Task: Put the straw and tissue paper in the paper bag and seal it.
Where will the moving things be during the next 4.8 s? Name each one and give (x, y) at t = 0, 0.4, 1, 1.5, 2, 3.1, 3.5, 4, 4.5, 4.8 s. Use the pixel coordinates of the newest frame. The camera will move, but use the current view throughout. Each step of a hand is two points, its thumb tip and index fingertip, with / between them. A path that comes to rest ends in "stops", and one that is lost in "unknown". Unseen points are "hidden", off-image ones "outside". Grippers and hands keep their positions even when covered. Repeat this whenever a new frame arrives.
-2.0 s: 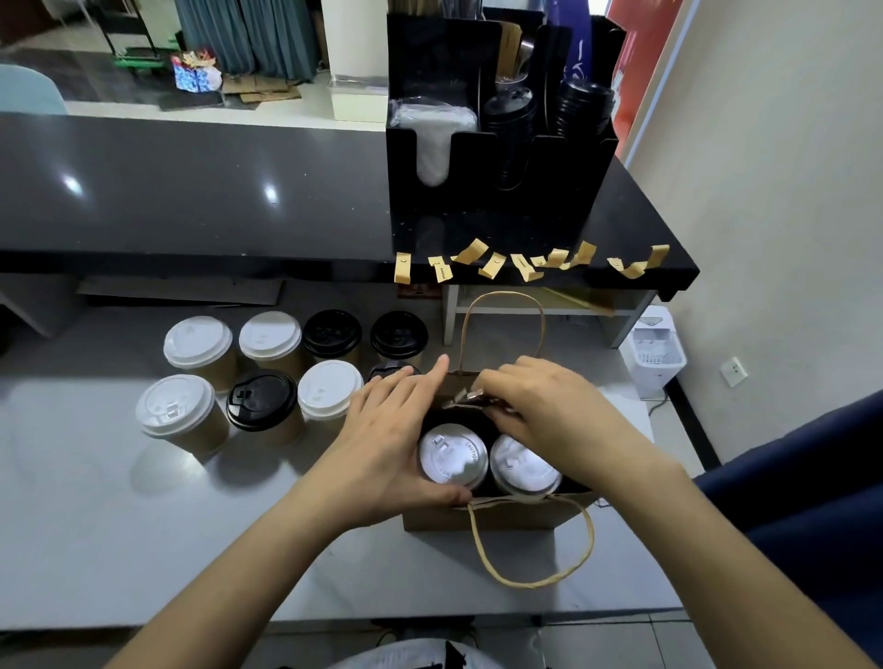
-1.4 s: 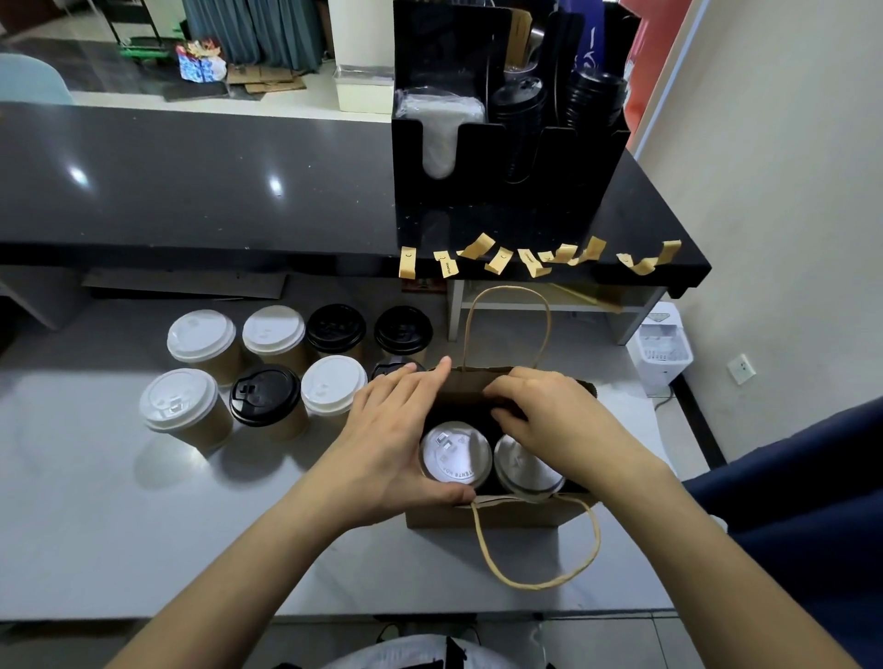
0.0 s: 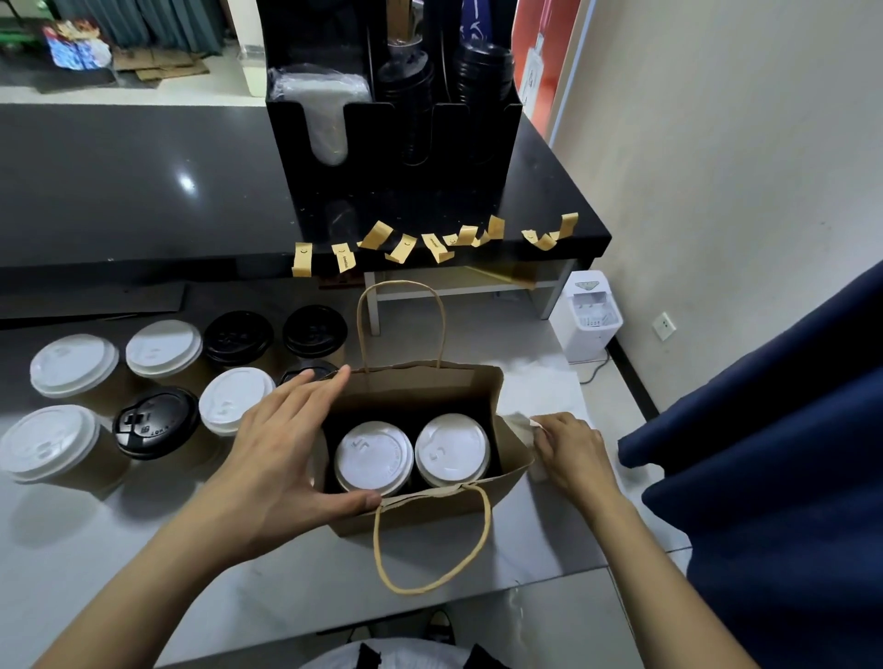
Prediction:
brown paper bag: (421, 452) (420, 452) (421, 455) (419, 454) (409, 466) (408, 454) (409, 454) (409, 464) stops
white tissue paper: (527, 430) (530, 431) (539, 418) (552, 356) (397, 391) (397, 429) (397, 429) (397, 429) hidden hidden
left hand: (379, 501)/(350, 365) (377, 504)/(350, 366) (377, 507)/(351, 370) (378, 503)/(350, 366) (379, 500)/(347, 363) (347, 440)/(350, 385) (319, 452)/(309, 432) (335, 474)/(337, 445) (329, 459)/(329, 412) (329, 450)/(332, 420)
right hand: (541, 431)/(534, 419) (538, 442)/(534, 448) (566, 408)/(567, 406) (557, 339)/(568, 336) (421, 432)/(402, 424) (501, 357)/(495, 384) (536, 387)/(517, 414) (483, 456)/(483, 441) (489, 435)/(496, 392) (490, 430)/(487, 412)

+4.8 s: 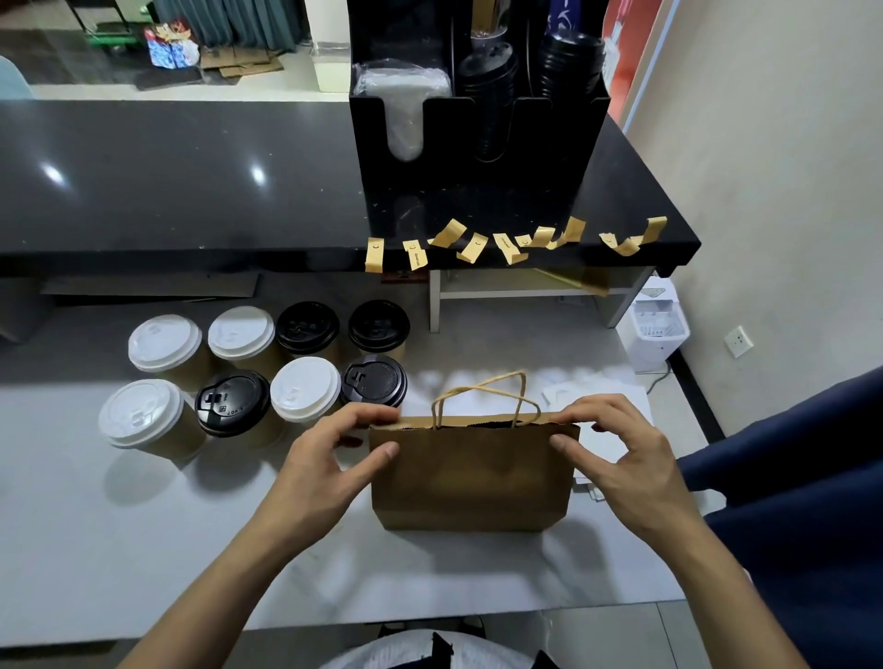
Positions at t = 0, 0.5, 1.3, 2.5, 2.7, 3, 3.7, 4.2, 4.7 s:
brown paper bag: (472, 472) (467, 471) (393, 474) (369, 482) (363, 484) (360, 488) (374, 494) (369, 508) (390, 504)
tan sealing sticker: (374, 254) (374, 254) (374, 254) (374, 254) (372, 254) (361, 249) (425, 275) (472, 422) (327, 488)
left hand: (393, 449)/(398, 419) (386, 451)/(395, 439) (309, 460)/(318, 440) (293, 483)/(301, 462) (293, 484)/(298, 465) (290, 486)/(297, 466) (297, 488)/(302, 468) (296, 490)/(302, 471) (312, 502)/(319, 480)
right hand: (557, 444)/(557, 425) (559, 441)/(557, 430) (485, 432)/(476, 418) (374, 253)/(356, 274) (366, 263)/(356, 270) (358, 261)/(351, 262) (444, 305)/(423, 301) (473, 452)/(466, 440) (331, 507)/(328, 503)

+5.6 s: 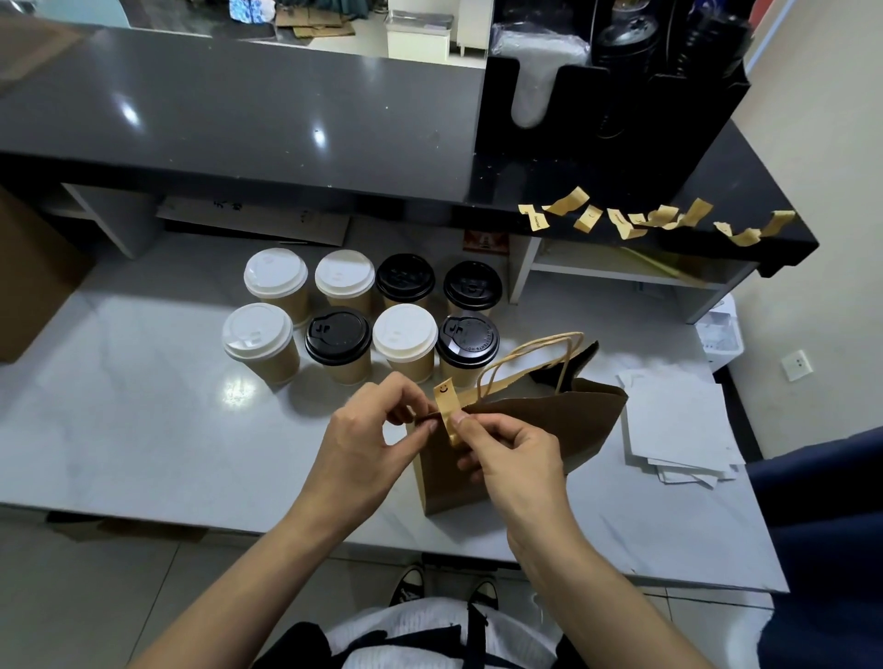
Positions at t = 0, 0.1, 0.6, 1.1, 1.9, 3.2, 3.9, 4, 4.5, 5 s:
brown paper bag: (521, 425) (522, 425) (523, 425) (522, 426) (520, 430) (476, 444) (493, 444) (495, 445) (476, 437) (446, 427)
tan sealing sticker: (448, 408) (449, 408) (455, 427) (455, 431) (451, 428) (408, 415) (399, 407) (397, 405) (400, 402) (366, 406)
left hand: (432, 425)/(426, 414) (432, 426)/(435, 412) (434, 422)/(452, 403) (433, 422)/(448, 404) (432, 423)/(446, 413) (404, 396)/(414, 393) (476, 421)/(487, 397) (483, 422)/(494, 388) (524, 397)/(522, 357) (496, 388)/(494, 380)
right hand: (452, 410)/(450, 421) (451, 409)/(450, 417) (453, 417)/(453, 424) (459, 439)/(484, 432) (457, 434)/(483, 450) (549, 420)/(582, 418) (558, 414)/(563, 397) (557, 412)/(566, 396) (554, 408)/(565, 399) (561, 303)/(553, 315)

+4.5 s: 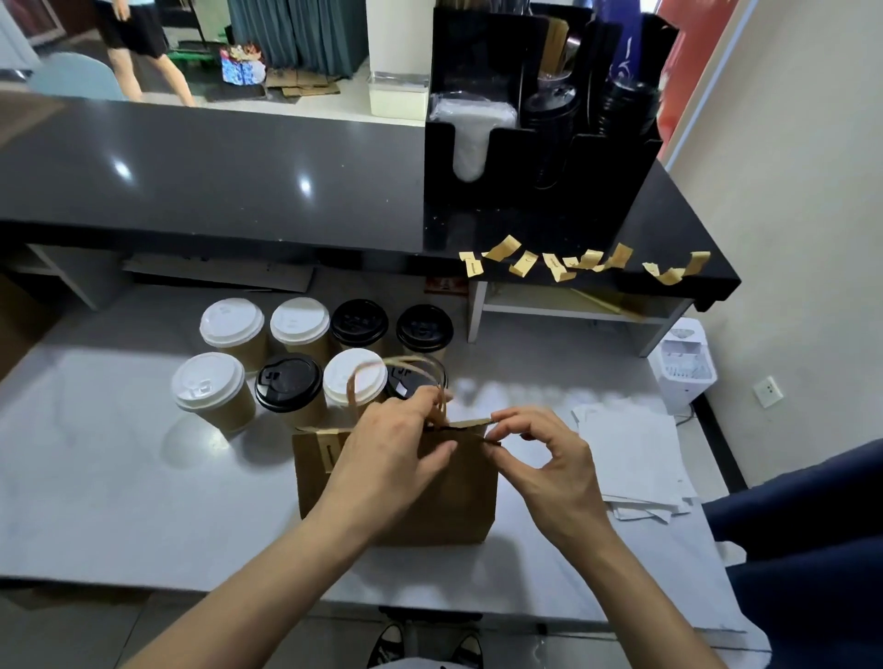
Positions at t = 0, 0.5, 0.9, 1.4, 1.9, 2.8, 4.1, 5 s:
brown paper bag: (407, 483) (377, 474) (372, 473) (370, 477) (360, 474) stops
tan sealing sticker: (330, 450) (296, 456) (293, 457) (295, 459) (288, 469) stops
tan sealing sticker: (470, 263) (470, 263) (468, 265) (458, 258) (454, 344) (433, 424) (438, 437) (438, 433)
left hand: (454, 440)/(453, 400) (427, 432)/(426, 425) (424, 432)/(423, 425) (425, 443)/(424, 434) (415, 427)/(414, 421) (416, 434)/(415, 423) (416, 429)/(427, 419) (432, 425)/(429, 423)
right hand: (486, 450)/(492, 441) (485, 348)/(483, 359) (467, 249)/(457, 283) (453, 259)/(452, 262) (455, 337)/(451, 341) (434, 412)/(465, 422) (436, 425)/(468, 427) (438, 441)/(443, 429)

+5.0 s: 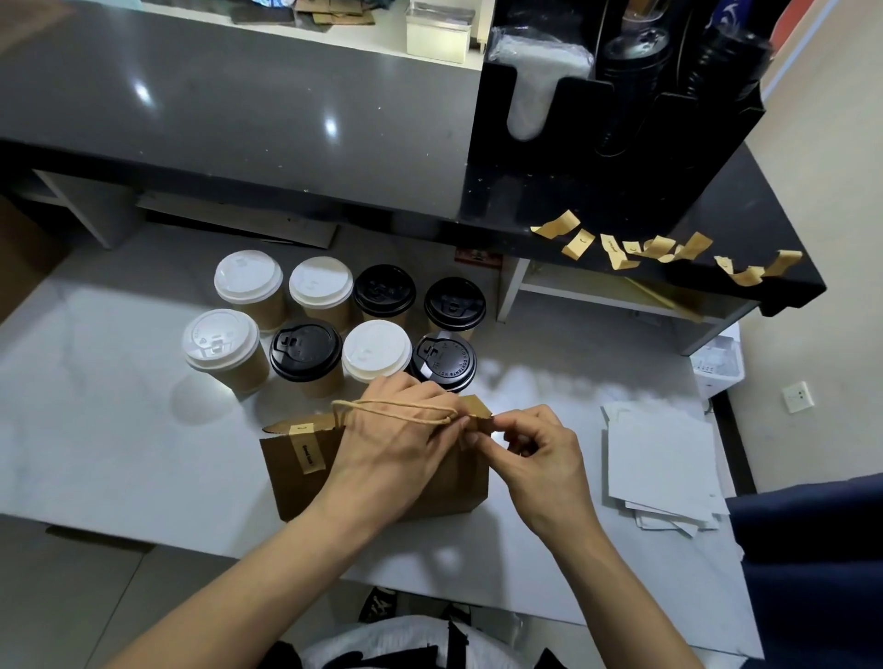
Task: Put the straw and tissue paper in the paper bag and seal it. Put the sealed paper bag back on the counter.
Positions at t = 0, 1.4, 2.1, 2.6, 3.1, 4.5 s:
brown paper bag: (382, 463) (383, 465) (357, 453) (301, 461) (138, 517) outside
tan sealing sticker: (306, 450) (307, 448) (271, 403) (190, 399) outside outside
tan sealing sticker: (469, 430) (466, 429) (433, 372) (370, 351) (178, 372) outside
left hand: (462, 420)/(459, 417) (298, 513)/(293, 463) (265, 527)/(250, 471) (216, 577)/(167, 502) (81, 667)/outside outside
right hand: (466, 436)/(474, 425) (460, 495)/(464, 453) (436, 505)/(462, 437) (398, 501)/(422, 408) (257, 510)/(266, 410) outside

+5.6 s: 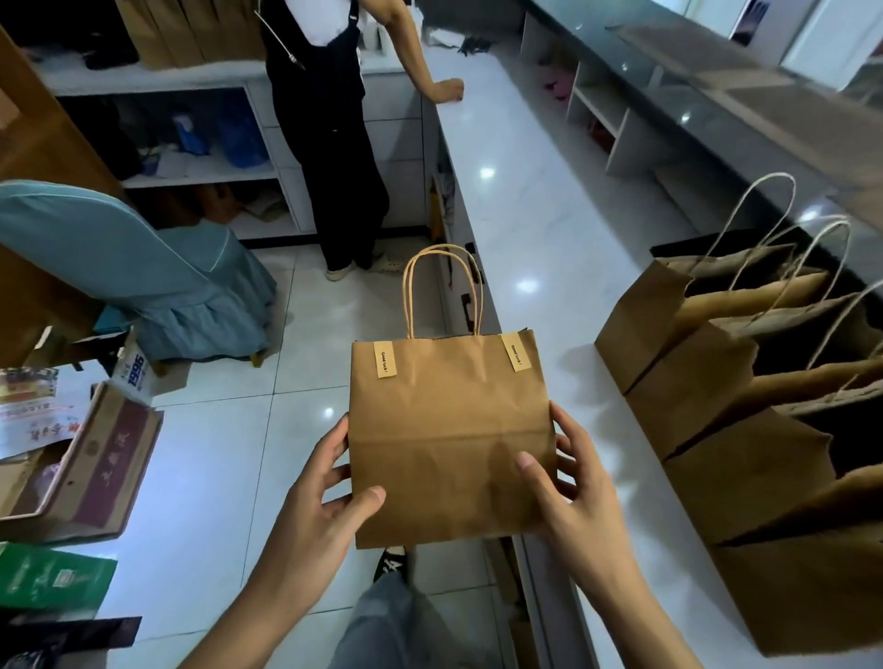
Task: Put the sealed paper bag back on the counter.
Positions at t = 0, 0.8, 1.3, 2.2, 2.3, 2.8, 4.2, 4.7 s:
brown paper bag: (453, 439) (393, 228) (449, 140) (620, 44) (642, 37) (739, 34) (832, 50) (842, 56)
tan sealing sticker: (385, 360) (355, 170) (418, 84) outside outside outside (868, 27) outside
tan sealing sticker: (516, 352) (445, 169) (496, 85) outside outside outside outside outside
left hand: (377, 474)/(348, 409) (343, 250)/(331, 200) (399, 162)/(396, 110) (566, 68)/(576, 17) (585, 61)/(599, 8) (679, 60)/(704, 3) (755, 116)/(809, 67) (753, 116)/(783, 79)
right hand: (522, 451)/(548, 397) (441, 233)/(472, 210) (493, 147)/(518, 130) (677, 42)/(710, 30) (703, 35)/(736, 27) (820, 51)/(849, 40) (801, 115)/(831, 99) (810, 116)/(825, 103)

